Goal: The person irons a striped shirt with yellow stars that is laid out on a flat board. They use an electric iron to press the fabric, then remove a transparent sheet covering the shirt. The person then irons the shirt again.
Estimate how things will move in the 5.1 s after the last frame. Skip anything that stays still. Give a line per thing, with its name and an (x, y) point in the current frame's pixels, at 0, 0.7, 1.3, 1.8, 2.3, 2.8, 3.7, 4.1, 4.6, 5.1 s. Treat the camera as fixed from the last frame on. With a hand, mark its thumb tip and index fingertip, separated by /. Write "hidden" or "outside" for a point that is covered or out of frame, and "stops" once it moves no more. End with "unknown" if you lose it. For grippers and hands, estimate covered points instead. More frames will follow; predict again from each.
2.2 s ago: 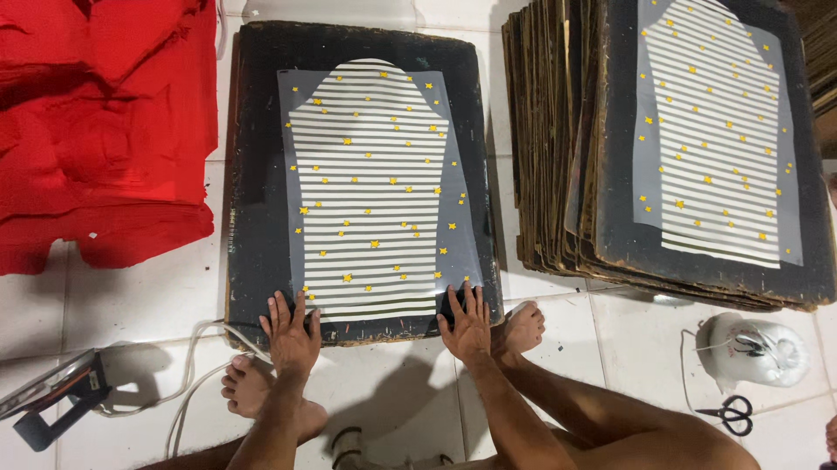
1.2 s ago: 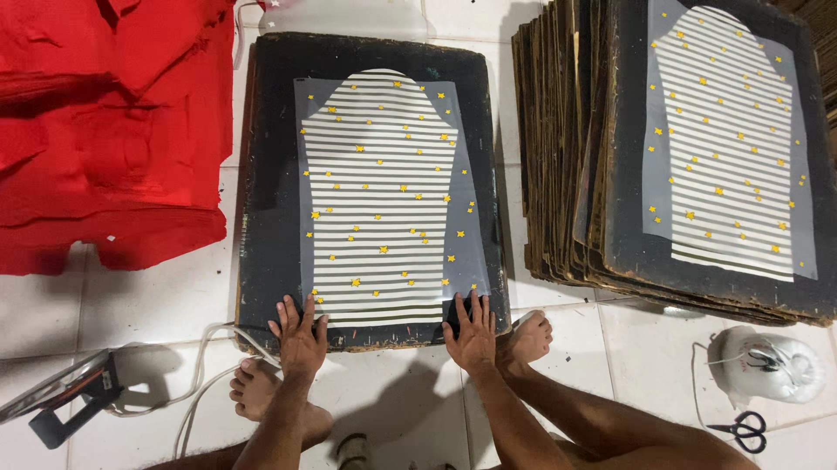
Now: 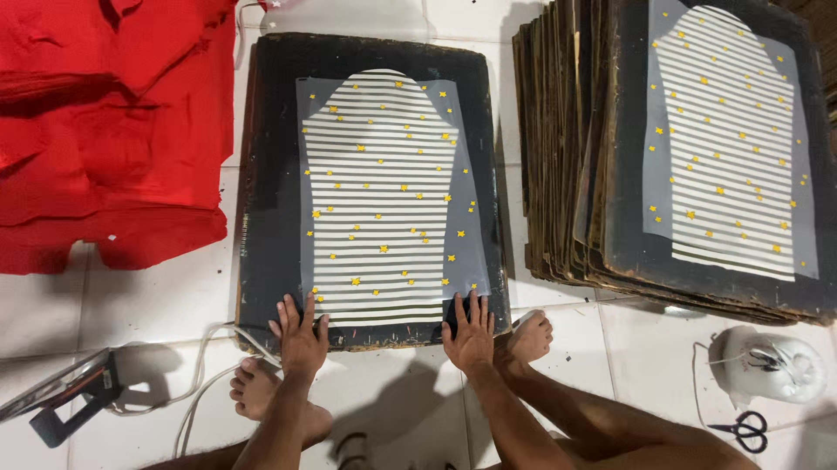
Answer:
right hand: (444, 329)/(458, 299) (442, 327)/(457, 298) (442, 293)/(458, 265) (442, 285)/(460, 259) (442, 284)/(459, 258) (444, 282)/(461, 256) (444, 323)/(458, 296) stops

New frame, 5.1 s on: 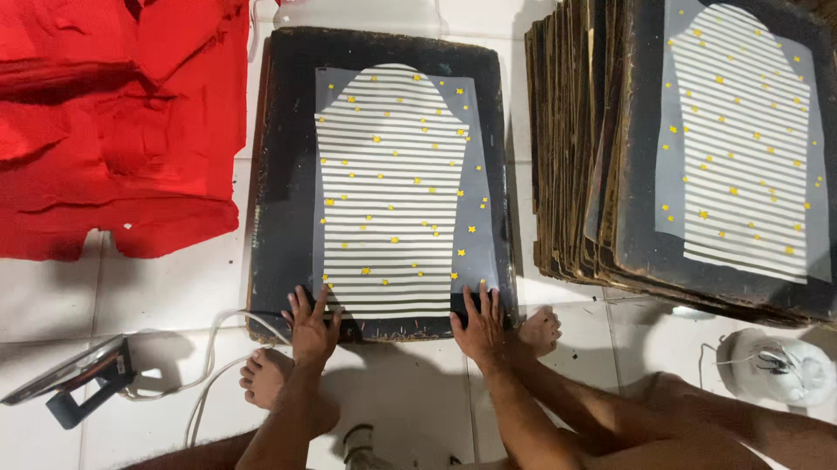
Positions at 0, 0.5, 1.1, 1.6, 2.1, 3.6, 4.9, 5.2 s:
left hand: (343, 313)/(326, 286) (332, 314)/(326, 289) (325, 324)/(324, 298) (327, 324)/(326, 297) (326, 324)/(325, 297) (328, 321)/(325, 293) (328, 317)/(325, 292) (311, 310)/(306, 288)

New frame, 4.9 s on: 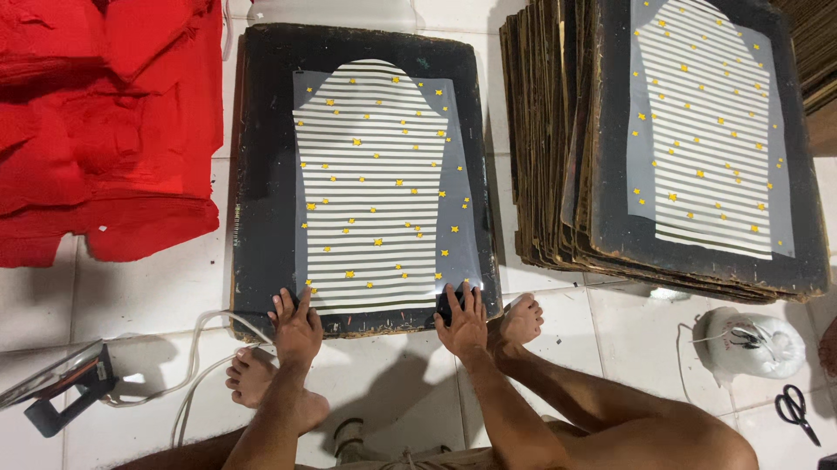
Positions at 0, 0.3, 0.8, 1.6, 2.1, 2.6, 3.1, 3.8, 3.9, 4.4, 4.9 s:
left hand: (314, 312)/(310, 288) (296, 306)/(290, 285) (265, 308)/(255, 288) (312, 308)/(304, 283) (318, 305)/(306, 282) stops
right hand: (436, 321)/(448, 290) (447, 304)/(464, 282) (464, 307)/(483, 288) (442, 325)/(449, 294) (441, 332)/(443, 296) stops

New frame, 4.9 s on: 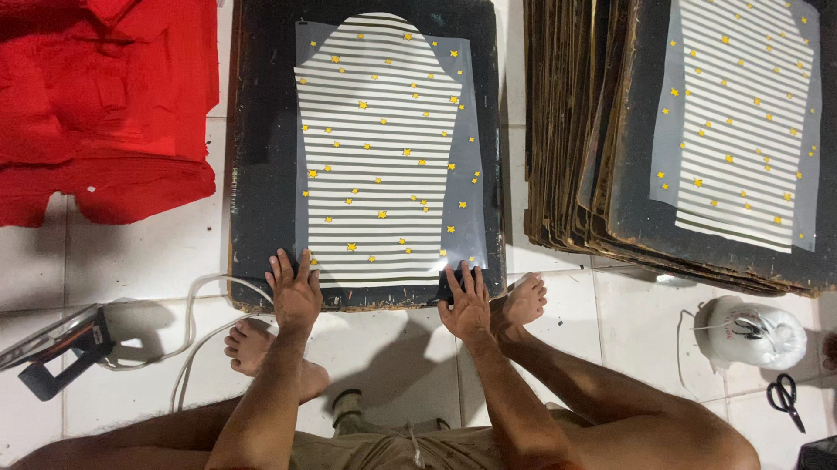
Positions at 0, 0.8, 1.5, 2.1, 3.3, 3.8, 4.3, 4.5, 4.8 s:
electric iron with cord: (59, 349) (59, 349) (59, 349) (59, 349) (337, 185) (452, 144) (344, 251) (336, 243) (339, 252)
left hand: (320, 273)/(306, 252) (320, 273)/(307, 255) (324, 274)/(310, 254) (96, 374)/(43, 431) (372, 350)/(324, 321) (292, 377)/(264, 321) outside (121, 435)/(96, 434) (266, 277)/(256, 258)
right hand: (443, 309)/(447, 273) (445, 296)/(448, 268) (449, 283)/(450, 263) (436, 251)/(432, 246) (276, 283)/(317, 257) (458, 135)/(502, 96) (313, 240)/(323, 234) (309, 231)/(321, 223) (306, 236)/(318, 225)

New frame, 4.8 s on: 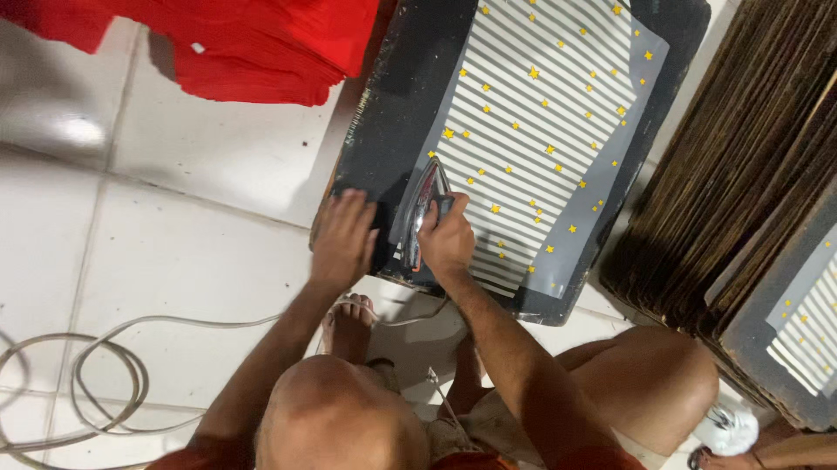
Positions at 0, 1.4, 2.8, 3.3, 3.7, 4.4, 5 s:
electric iron with cord: (426, 215) (428, 215) (442, 170) (448, 176) (448, 171) (474, 189) (496, 197)
left hand: (370, 234)/(369, 210) (385, 234)/(395, 203) (413, 229)/(421, 212) stops
right hand: (433, 209)/(447, 201) (438, 208)/(450, 199) (463, 159)/(475, 151) (471, 153)/(481, 146) (471, 151)/(480, 145) (492, 173)/(503, 167) (521, 182)/(530, 177)

